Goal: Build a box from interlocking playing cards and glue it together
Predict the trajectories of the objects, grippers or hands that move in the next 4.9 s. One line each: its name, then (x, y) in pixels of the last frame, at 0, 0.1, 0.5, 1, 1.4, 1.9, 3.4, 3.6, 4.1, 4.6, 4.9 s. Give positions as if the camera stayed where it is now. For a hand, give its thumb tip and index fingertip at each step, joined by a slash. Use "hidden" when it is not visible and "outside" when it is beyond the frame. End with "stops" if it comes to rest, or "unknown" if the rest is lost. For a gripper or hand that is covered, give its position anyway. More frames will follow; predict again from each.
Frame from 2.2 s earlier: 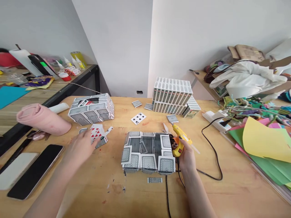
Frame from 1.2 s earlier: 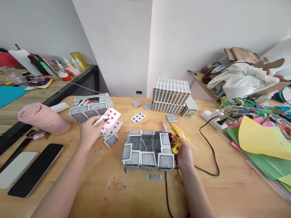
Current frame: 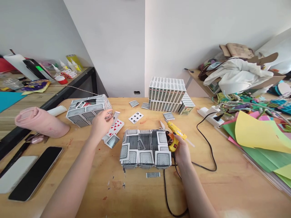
red hearts playing card: (109, 117) (114, 129) (115, 124) (109, 127) (108, 125) (95, 130) stops
folded square card piece: (112, 141) (112, 141) (112, 141) (112, 141) (112, 141) (112, 141) (114, 136) (119, 122) (118, 117) stops
narrow playing-card strip: (115, 117) (124, 118) (128, 119) stops
small cut playing-card piece: hidden hidden hidden (115, 129) (115, 129) (115, 129) (115, 129) (115, 129) (114, 130) (136, 132) (131, 128)
loose face-up playing cards: (115, 128) (114, 129) (110, 132) (105, 136) (110, 126) (110, 126) (105, 134) stops
left hand: (111, 119)/(111, 110) (117, 120)/(114, 113) (116, 131)/(112, 129) (107, 129)/(107, 127) (112, 128)/(106, 124) (110, 127)/(113, 124) (114, 134)/(116, 129) (110, 125)/(111, 119) (113, 129)/(113, 130) (132, 130)/(131, 130) (128, 127)/(129, 122)

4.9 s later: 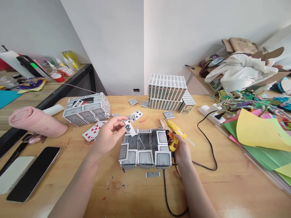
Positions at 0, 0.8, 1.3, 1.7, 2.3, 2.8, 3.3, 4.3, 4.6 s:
yellow hot glue gun: (175, 131) (182, 131) (205, 135) (190, 133) (182, 134) (181, 134) (181, 134) stops
small cut playing-card piece: (130, 128) (132, 132) (130, 134) (134, 135) (140, 136) (146, 137) (145, 137) (144, 135) (145, 132)
left hand: (127, 127)/(128, 122) (129, 136)/(136, 130) (127, 137)/(133, 132) (133, 136)/(142, 137) (145, 147)/(143, 151) (148, 134)/(152, 136) (145, 136)/(149, 132) (148, 133)/(146, 136) (142, 136)/(148, 139)
right hand: (174, 134)/(172, 131) (182, 135)/(181, 131) (206, 140)/(205, 137) (192, 137)/(191, 134) (184, 135)/(183, 134) (182, 135)/(182, 134) stops

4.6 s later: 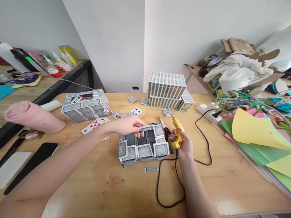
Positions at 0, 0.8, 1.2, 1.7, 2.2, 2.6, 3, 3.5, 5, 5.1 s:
yellow hot glue gun: (177, 131) (177, 131) (177, 130) (176, 131) (176, 131) (176, 131) (176, 131) (175, 131) (193, 118) (183, 115)
small cut playing-card piece: (145, 128) (145, 117) (139, 112) stops
left hand: (141, 131)/(147, 135) (141, 118)/(141, 120) (134, 119)/(135, 119) (133, 145)/(135, 148) (134, 144)/(135, 148) (136, 141)/(138, 146) (142, 123)/(144, 124) (132, 112)/(133, 104) (124, 130)/(125, 122) (128, 137)/(128, 125)
right hand: (179, 131)/(178, 130) (178, 131)/(177, 130) (178, 131)/(177, 129) (177, 131)/(176, 129) (176, 131)/(176, 129) (176, 131)/(176, 130) (176, 131)/(175, 130) (176, 131)/(176, 130) (188, 122)/(189, 119) (176, 118)/(177, 116)

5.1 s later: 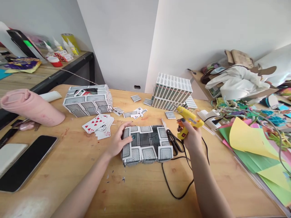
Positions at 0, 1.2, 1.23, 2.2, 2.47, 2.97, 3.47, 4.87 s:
yellow hot glue gun: (189, 119) (163, 121) (163, 121) (158, 120) (178, 114) (181, 115) (180, 121) (162, 124)
right hand: (182, 121)/(182, 120) (163, 124)/(163, 123) (163, 124)/(163, 123) (155, 125)/(156, 121) (168, 122)/(169, 120) (174, 122)/(175, 119) (181, 131)/(180, 129) (159, 131)/(157, 129)

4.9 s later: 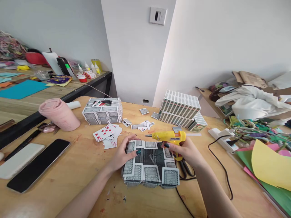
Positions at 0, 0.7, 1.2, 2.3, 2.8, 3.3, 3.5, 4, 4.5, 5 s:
yellow hot glue gun: (170, 137) (170, 139) (183, 133) (181, 136) (176, 137) (152, 132) (150, 132) (149, 132) (152, 133) (152, 135)
left hand: (138, 151)/(137, 137) (135, 144)/(137, 140) (137, 142)/(138, 139) (136, 146)/(134, 138) (132, 145)/(133, 140) (132, 146)/(134, 143) (131, 145)/(133, 141) stops
right hand: (167, 145)/(164, 142) (165, 146)/(164, 146) (176, 139)/(174, 135) (173, 141)/(170, 137) (169, 144)/(165, 139) (151, 140)/(150, 139) (149, 140)/(147, 138) (146, 140)/(147, 140) (149, 141)/(148, 141) (151, 144)/(147, 142)

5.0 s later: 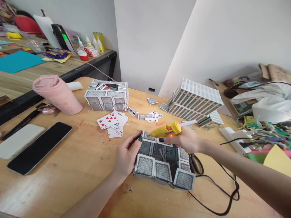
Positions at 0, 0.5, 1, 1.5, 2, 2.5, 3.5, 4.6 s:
yellow hot glue gun: (166, 130) (164, 131) (162, 133) (164, 128) (171, 125) (196, 122) (164, 153) (168, 163)
right hand: (164, 140)/(159, 138) (162, 141)/(156, 139) (159, 142)/(155, 140) (163, 138)/(156, 135) (166, 135)/(163, 132) (188, 127)/(196, 134) (159, 163)/(160, 165) (163, 175)/(166, 180)

